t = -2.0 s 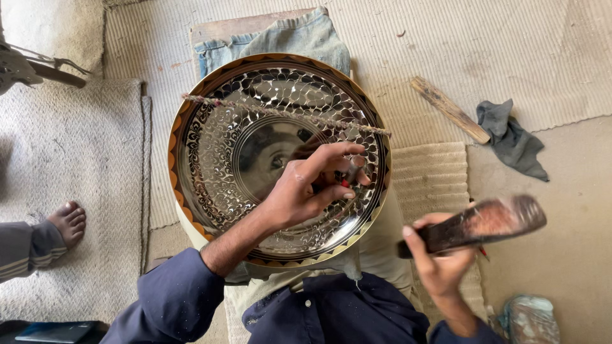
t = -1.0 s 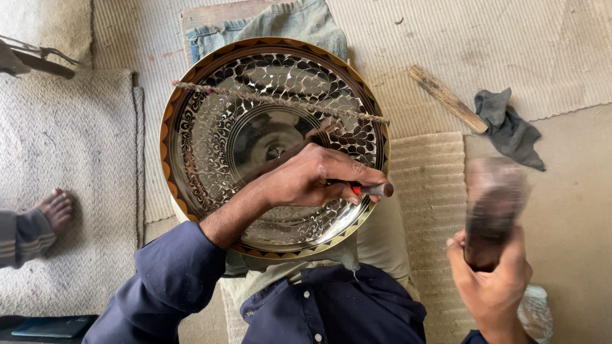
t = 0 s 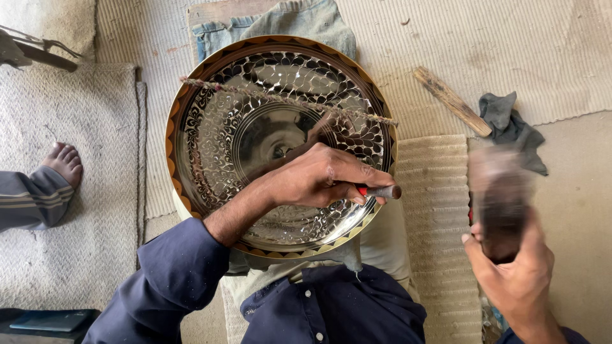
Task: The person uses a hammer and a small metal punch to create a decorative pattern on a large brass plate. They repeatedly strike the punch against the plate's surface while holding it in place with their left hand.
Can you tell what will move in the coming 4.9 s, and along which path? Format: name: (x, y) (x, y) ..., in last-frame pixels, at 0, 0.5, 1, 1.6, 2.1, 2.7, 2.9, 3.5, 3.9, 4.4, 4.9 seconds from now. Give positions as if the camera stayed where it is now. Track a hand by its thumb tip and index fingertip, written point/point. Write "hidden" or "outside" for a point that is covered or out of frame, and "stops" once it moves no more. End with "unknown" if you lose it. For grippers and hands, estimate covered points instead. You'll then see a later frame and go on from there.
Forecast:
dark wooden mallet stick: (502, 212) (456, 215) (490, 210) (474, 212) (442, 204) (439, 175) (486, 159) (413, 176) (400, 171) (403, 180) (388, 172)
small metal punch with red band: (379, 192) (376, 192) (379, 179) (354, 166) (282, 194) (308, 200) (307, 200) (297, 198) (302, 199) (305, 201) (307, 200)
left hand: (364, 204)/(395, 180) (364, 202)/(394, 180) (364, 196)/(392, 167) (353, 176)/(370, 153) (300, 208)/(280, 181) (316, 217)/(307, 187) (316, 218)/(306, 187) (313, 212)/(299, 186) (316, 213)/(303, 189) (315, 213)/(304, 185) (316, 212)/(306, 183)
right hand: (470, 232)/(502, 199) (484, 238)/(500, 202) (478, 233)/(507, 206) (458, 231)/(488, 202) (407, 230)/(425, 221) (431, 211)/(462, 160) (437, 206)/(465, 165) (440, 180)/(396, 151) (429, 183)/(378, 147) (431, 184)/(378, 146) (431, 183)/(376, 155)

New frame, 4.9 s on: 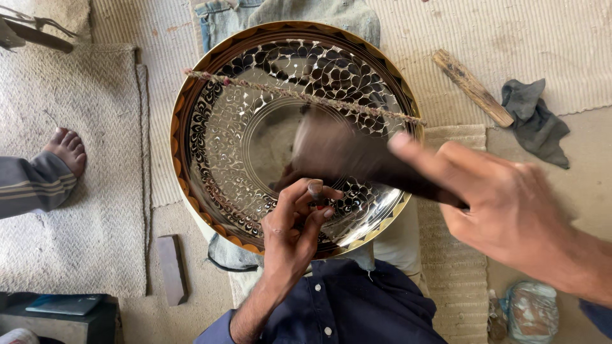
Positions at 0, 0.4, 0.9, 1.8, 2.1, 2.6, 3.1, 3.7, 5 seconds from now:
dark wooden mallet stick: (406, 169) (405, 164) (414, 171) (444, 182) (413, 193) (404, 175) (426, 194) stops
right hand: (452, 183)/(396, 152) (454, 186)/(400, 151) (446, 183)/(406, 141) (412, 217)/(439, 193) (431, 219)/(450, 176) (424, 200)/(418, 161) (436, 195)/(411, 162) (435, 193)/(414, 155) (448, 194)/(407, 166)

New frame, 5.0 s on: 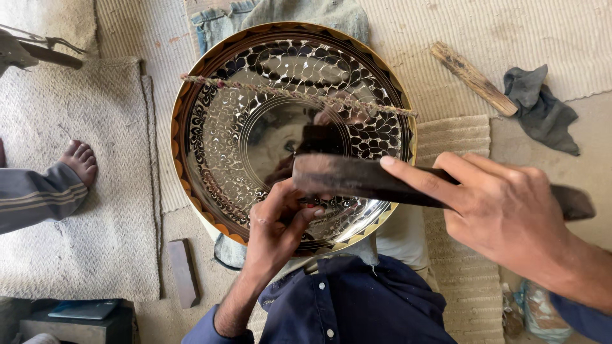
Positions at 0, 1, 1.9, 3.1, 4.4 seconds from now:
dark wooden mallet stick: (426, 187) (414, 136) (388, 148) (401, 155) (419, 166)
small metal punch with red band: (309, 201) (301, 189) (305, 187) (310, 190) (309, 181)
left hand: (314, 208)/(309, 182) (307, 200)/(301, 174) (312, 200)/(305, 177) (315, 202)/(315, 177) (321, 192)/(308, 167)
right hand: (446, 186)/(399, 159) (427, 181)/(436, 122) (431, 181)/(400, 133) (437, 187)/(412, 144) (459, 178)/(409, 143)

